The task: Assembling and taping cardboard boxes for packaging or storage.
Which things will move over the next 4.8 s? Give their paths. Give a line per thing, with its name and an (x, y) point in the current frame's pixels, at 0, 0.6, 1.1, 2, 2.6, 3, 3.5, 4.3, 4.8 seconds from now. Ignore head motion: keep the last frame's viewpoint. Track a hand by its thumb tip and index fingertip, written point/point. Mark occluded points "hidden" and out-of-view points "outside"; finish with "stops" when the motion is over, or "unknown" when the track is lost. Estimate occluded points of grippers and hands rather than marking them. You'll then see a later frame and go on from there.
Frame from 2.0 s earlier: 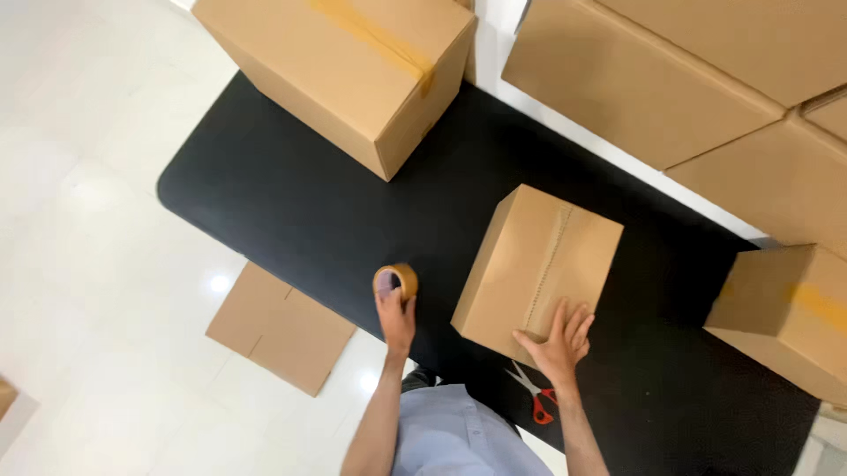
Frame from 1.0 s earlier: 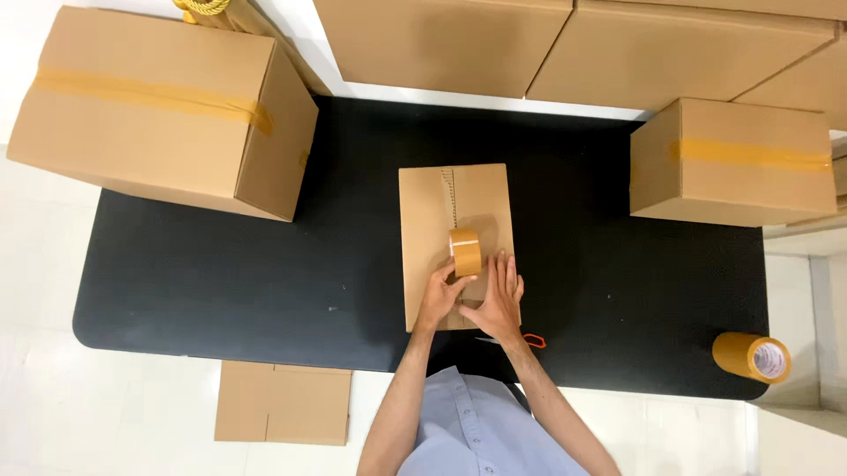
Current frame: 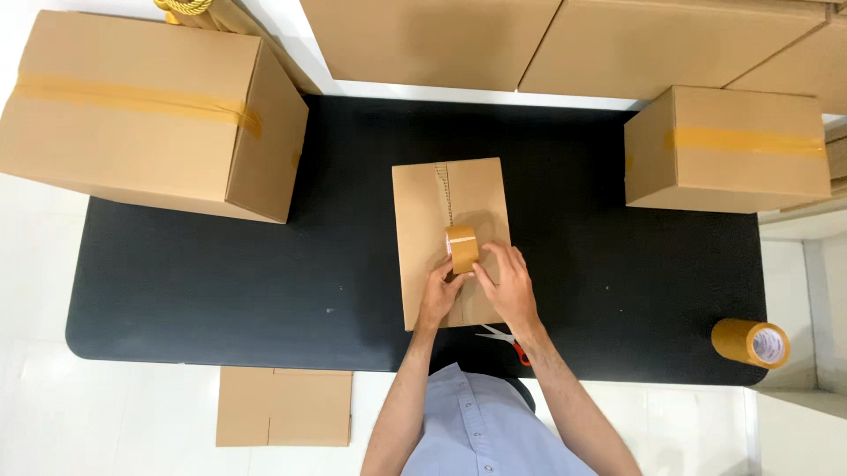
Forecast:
right hand: (474, 266)/(482, 247) (463, 250)/(460, 240) (462, 246)/(460, 240) (470, 241)/(464, 232) (471, 242)/(465, 231) (475, 243)/(472, 226) (470, 244)/(464, 236) stops

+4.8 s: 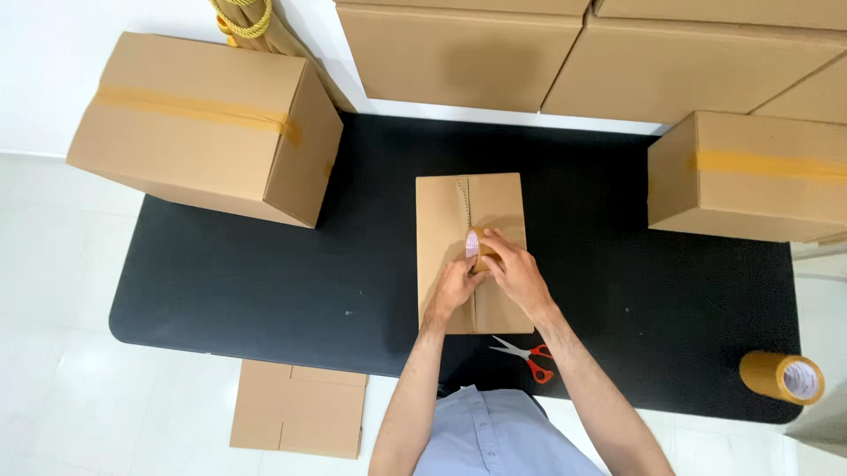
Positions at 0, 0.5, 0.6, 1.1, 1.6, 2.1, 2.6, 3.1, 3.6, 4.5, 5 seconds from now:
right hand: (482, 255)/(477, 240) (482, 245)/(477, 246) (474, 244)/(475, 242) (481, 242)/(481, 238) (484, 240)/(489, 244) (489, 246)/(490, 243) (486, 240)/(485, 238) (496, 264)/(489, 254) (495, 262)/(484, 253) (487, 267)/(479, 260) (486, 278)/(479, 272)

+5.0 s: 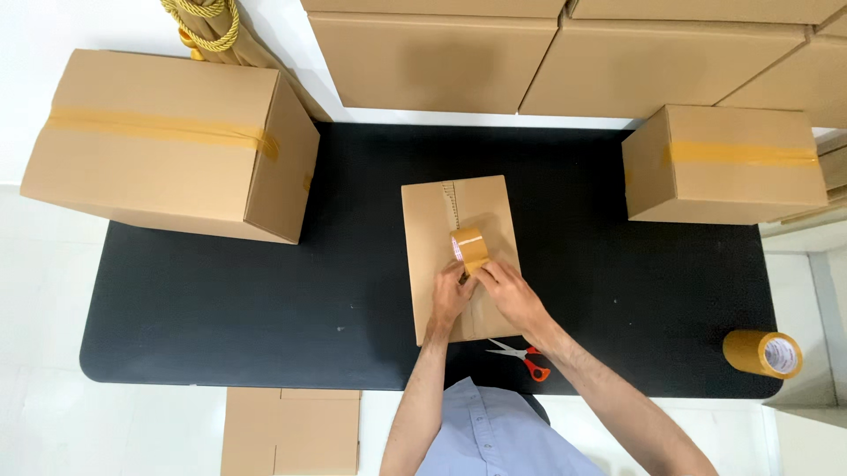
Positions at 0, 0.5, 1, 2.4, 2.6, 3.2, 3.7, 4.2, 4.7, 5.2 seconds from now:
single roll of brown packing tape: (468, 249) (468, 245) (473, 255) (463, 255) (462, 254) (461, 263) (467, 267) (464, 254) stops
left hand: (483, 270)/(476, 272) (485, 272)/(480, 261) (485, 281)/(478, 272) (469, 279)/(465, 283) (468, 275)/(465, 281) (482, 303)/(467, 269) (483, 292)/(482, 284) (485, 265)/(474, 274) (473, 244)/(493, 269) (463, 242)/(487, 262)
right hand: (483, 282)/(474, 276) (487, 290)/(483, 285) (484, 285)/(480, 282) (491, 306)/(479, 303) (488, 311)/(476, 311) (497, 290)/(496, 294) (489, 284)/(488, 285) (486, 221)/(484, 225) (443, 144)/(445, 144) (439, 171)/(441, 169)

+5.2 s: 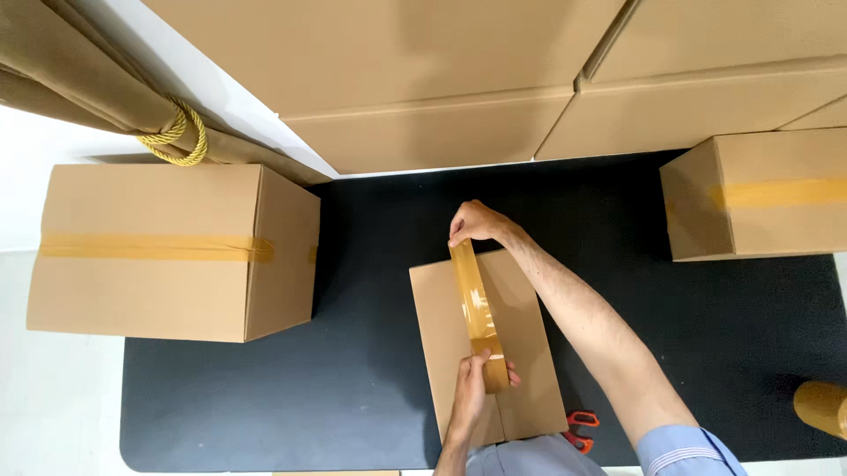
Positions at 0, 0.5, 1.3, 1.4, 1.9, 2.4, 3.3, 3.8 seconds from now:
left hand: (484, 350)/(513, 374) (481, 345)/(508, 365) (479, 346)/(502, 363) (480, 347)/(503, 360) (480, 348)/(508, 370) (483, 349)/(506, 368) (498, 443)/(508, 417) (497, 433)/(501, 410)
right hand: (450, 247)/(452, 242) (450, 247)/(453, 245) (449, 256)/(456, 256) (451, 258)/(462, 238) (460, 242)/(455, 262) (536, 296)/(514, 291) (482, 390)/(485, 363) (488, 410)/(491, 381)

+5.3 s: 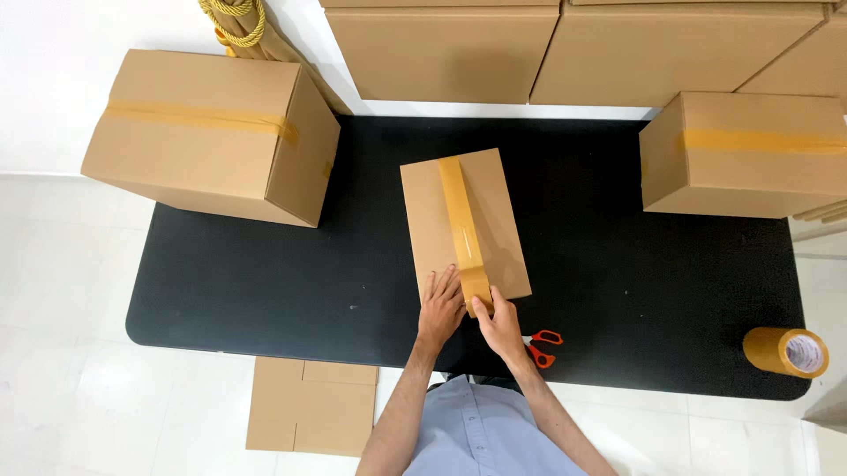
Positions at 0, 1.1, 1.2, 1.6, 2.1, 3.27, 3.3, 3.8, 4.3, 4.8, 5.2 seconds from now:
single roll of brown packing tape: (476, 294) (488, 331) (488, 333) (489, 335) (487, 335) (483, 308) (483, 308) (483, 308) (482, 316) (482, 324) (482, 326)
red-handled scissors: (533, 344) (533, 344) (533, 344) (533, 344) (533, 344) (528, 337) (528, 339) (551, 347) (543, 317) (522, 301) (513, 302)
left hand: (467, 307)/(472, 283) (465, 292)/(471, 267) (467, 291)/(471, 265) (470, 292)/(469, 262) (465, 275)/(452, 249) (487, 283)/(454, 246) (486, 283)/(454, 246) (456, 281)/(457, 274) (487, 317)/(485, 317) stops
right hand: (473, 297)/(476, 292) (494, 334)/(494, 344) (493, 337)/(494, 344) (494, 338)/(495, 342) (490, 339)/(492, 340) (528, 343)/(530, 322) (536, 345)/(539, 325) (558, 364)/(567, 352) (544, 351)/(549, 324) (532, 324)/(539, 306) (521, 324)/(530, 310)

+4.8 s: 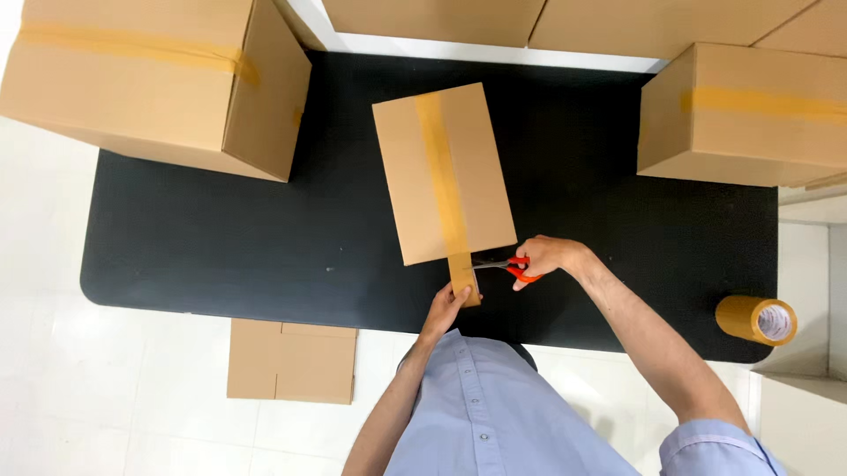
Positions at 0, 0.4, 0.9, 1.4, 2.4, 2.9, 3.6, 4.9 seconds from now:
single roll of brown packing tape: (464, 288) (464, 290) (461, 295) (443, 317) (327, 281) stops
red-handled scissors: (507, 266) (497, 267) (495, 271) (491, 278) (509, 290) stops
left hand: (473, 286)/(471, 278) (473, 288)/(474, 282) (468, 291)/(470, 287) (454, 319)/(443, 315) (362, 282)/(362, 276) (450, 266)/(449, 270) (460, 271)/(433, 265) (454, 265)/(437, 234)
right hand: (516, 290)/(524, 271) (505, 290)/(515, 274) (507, 291)/(513, 277) (506, 303)/(513, 287) (471, 269)/(465, 265) (459, 265)/(459, 267) (461, 264)/(461, 266) (459, 263)/(475, 246)

